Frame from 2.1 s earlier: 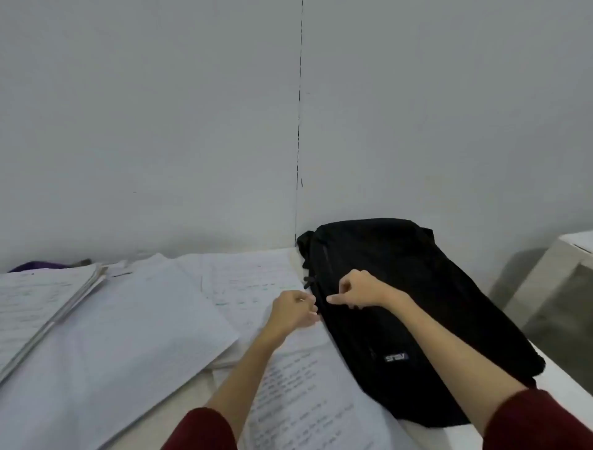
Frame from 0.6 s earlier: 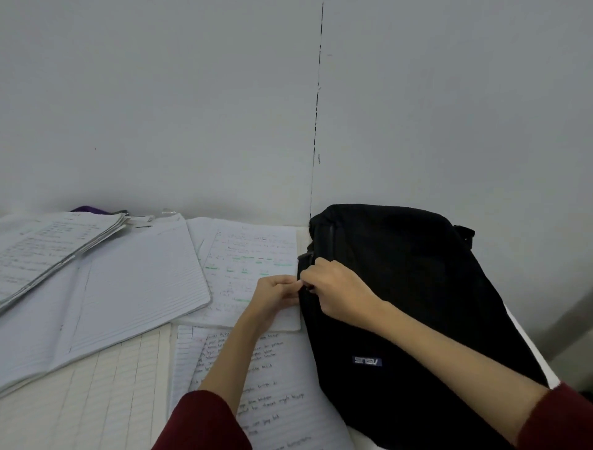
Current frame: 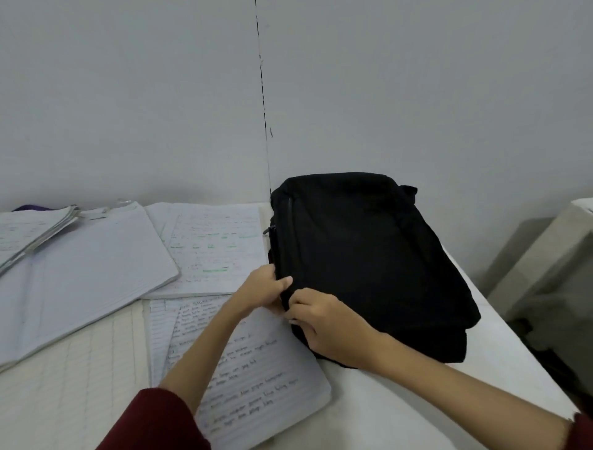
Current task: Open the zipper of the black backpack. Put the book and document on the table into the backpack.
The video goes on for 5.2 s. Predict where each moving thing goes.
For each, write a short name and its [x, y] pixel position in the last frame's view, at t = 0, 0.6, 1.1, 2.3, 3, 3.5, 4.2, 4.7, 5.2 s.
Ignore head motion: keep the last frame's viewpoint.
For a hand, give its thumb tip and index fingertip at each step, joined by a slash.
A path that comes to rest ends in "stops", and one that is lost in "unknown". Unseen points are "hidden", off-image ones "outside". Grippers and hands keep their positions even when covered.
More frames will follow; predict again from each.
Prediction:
black ASUS backpack: [369, 264] [365, 266] [359, 265] [350, 268] [358, 277] [241, 200] stops
worn green Buku Nota notebook: [30, 234] [30, 234] [30, 234] [30, 234] [30, 234] [30, 234] [30, 234] outside outside
left hand: [292, 275]/[286, 280] [291, 258]/[280, 237] [338, 290]/[332, 292] [448, 272]/[442, 275] [374, 210]/[372, 218] [363, 235]/[363, 243] outside outside outside
right hand: [300, 317]/[292, 321] [381, 330]/[375, 333] [446, 305]/[459, 310] [472, 265]/[467, 264] [415, 206]/[412, 206] [357, 220]/[357, 224] [7, 316]/[18, 314] outside outside/[8, 268]

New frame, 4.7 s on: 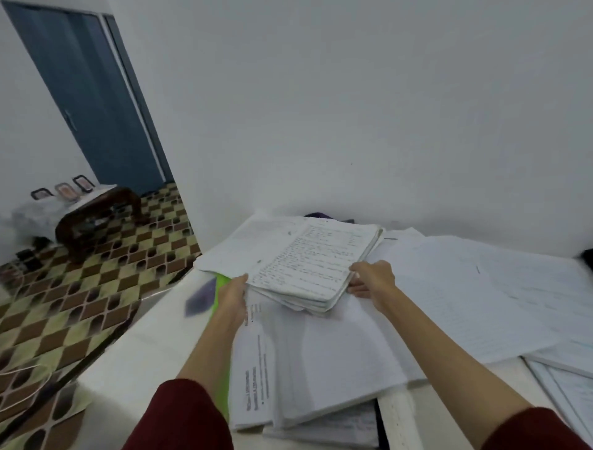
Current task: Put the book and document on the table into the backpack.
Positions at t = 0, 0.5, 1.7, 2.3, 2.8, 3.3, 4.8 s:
black ASUS backpack: [588, 258] [588, 258] [588, 258] [588, 258] [588, 258] [588, 258] outside
worn green Buku Nota notebook: [306, 260] [303, 261] [389, 174] [468, 229] [471, 230] [589, 207] outside
left hand: [249, 277]/[244, 274] [245, 270]/[251, 261] [337, 205]/[333, 177] [441, 214]/[431, 209] [442, 245]/[436, 235] [537, 215]/[521, 210] outside
right hand: [350, 270]/[354, 274] [352, 264]/[355, 273] [417, 178]/[421, 184] [531, 200]/[529, 205] [506, 235]/[509, 236] outside outside

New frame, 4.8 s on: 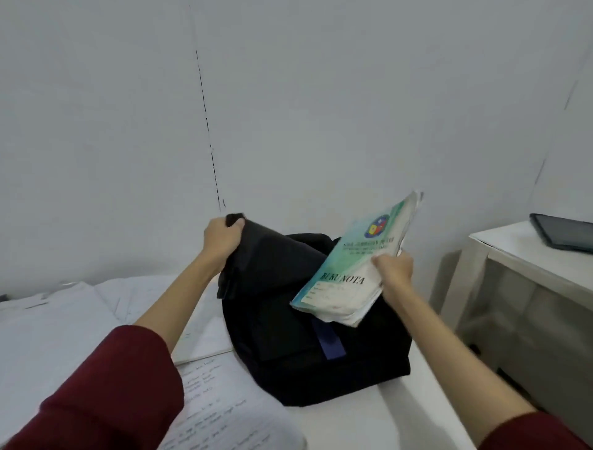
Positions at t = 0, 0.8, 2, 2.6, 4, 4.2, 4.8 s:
black ASUS backpack: [310, 325] [311, 305] [316, 299] [319, 307] [99, 298] stops
worn green Buku Nota notebook: [357, 264] [329, 306] [315, 293] [309, 316] hidden hidden hidden
blue Buku Nota notebook: [51, 348] [51, 348] [51, 348] [51, 348] outside outside outside
left hand: [239, 218]/[244, 225] [282, 208]/[276, 226] [285, 199]/[287, 212] [294, 265]/[294, 276] outside outside outside
right hand: [376, 264]/[376, 249] [376, 300]/[387, 295] [329, 310]/[328, 305] [344, 258]/[347, 275] outside outside outside

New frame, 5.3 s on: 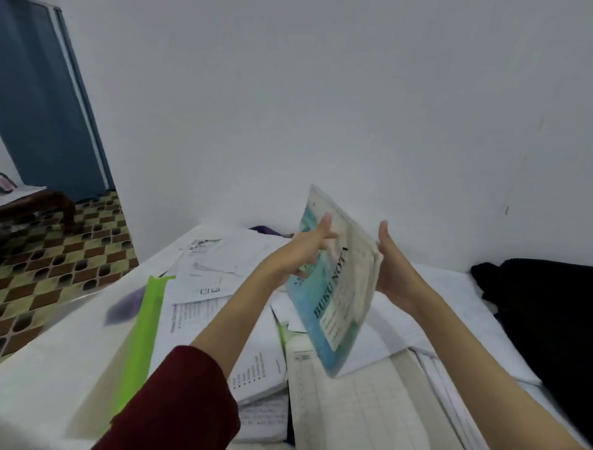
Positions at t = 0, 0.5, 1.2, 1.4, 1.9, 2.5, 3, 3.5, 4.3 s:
black ASUS backpack: [551, 325] [551, 325] [551, 325] [551, 325] [551, 325] [551, 325] outside outside outside
blue Buku Nota notebook: [335, 278] [354, 304] [396, 218] [396, 235] [389, 235] outside outside outside outside
left hand: [332, 212]/[341, 236] [314, 286]/[308, 284] [353, 200]/[359, 188] [356, 208]/[355, 202] [354, 234]/[350, 229] outside outside outside outside
right hand: [379, 222]/[339, 243] [402, 302]/[419, 309] [433, 220]/[433, 234] [437, 215]/[437, 223] [408, 243]/[412, 239] outside outside outside outside

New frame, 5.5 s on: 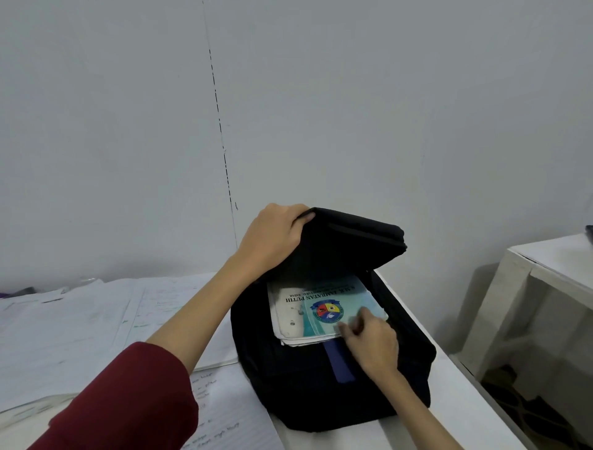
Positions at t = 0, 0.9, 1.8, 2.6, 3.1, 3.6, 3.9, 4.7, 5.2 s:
black ASUS backpack: [329, 325] [322, 320] [213, 312] [213, 312] [213, 312] [213, 312] [213, 312] [213, 312] [306, 327]
blue Buku Nota notebook: [322, 309] [281, 316] stops
teal Buku Nota notebook with blank label: [130, 320] [130, 320] [103, 340] [125, 297] [168, 317] [82, 256] [66, 266] [304, 283] [435, 284]
left hand: [308, 208]/[311, 213] [295, 299]/[299, 299] outside [129, 315]/[133, 309] [141, 317]/[151, 305] [40, 263]/[53, 259] [42, 290]/[53, 280] [256, 318]/[251, 297] [299, 325]/[301, 335]
right hand: [339, 320]/[352, 326] [309, 293]/[312, 286] [60, 398]/[81, 359] [181, 252]/[162, 270] [235, 317]/[236, 319] [138, 244]/[161, 239] [117, 263]/[122, 260] [332, 272]/[332, 260] [468, 284]/[470, 269]

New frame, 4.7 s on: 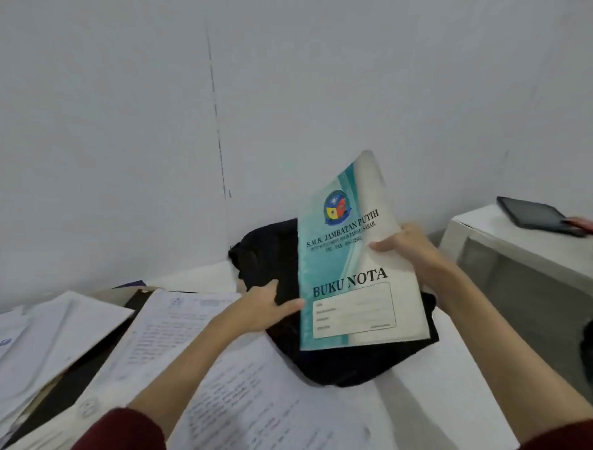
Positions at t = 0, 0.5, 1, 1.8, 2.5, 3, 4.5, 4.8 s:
black ASUS backpack: [287, 283] [353, 299] [386, 298] [384, 292] [374, 286] [365, 286] [323, 295] [323, 295]
teal Buku Nota notebook with blank label: [357, 260] [459, 249] [400, 267] [378, 281] [361, 280] [361, 279] hidden hidden
open notebook with cream inside cover: [222, 404] [222, 404] [222, 404] [222, 404] [222, 404] [222, 404] outside outside
left hand: [304, 299]/[280, 282] [326, 302]/[330, 311] [313, 206]/[317, 225] [356, 195]/[351, 211] [340, 193]/[332, 206] [340, 191]/[333, 204] [58, 428]/[38, 424] outside
right hand: [371, 248]/[368, 238] [474, 246]/[470, 234] [391, 268]/[392, 264] [397, 294]/[368, 282] [289, 306]/[300, 290] [344, 312]/[332, 286] [173, 401]/[185, 394] [152, 397]/[173, 404]

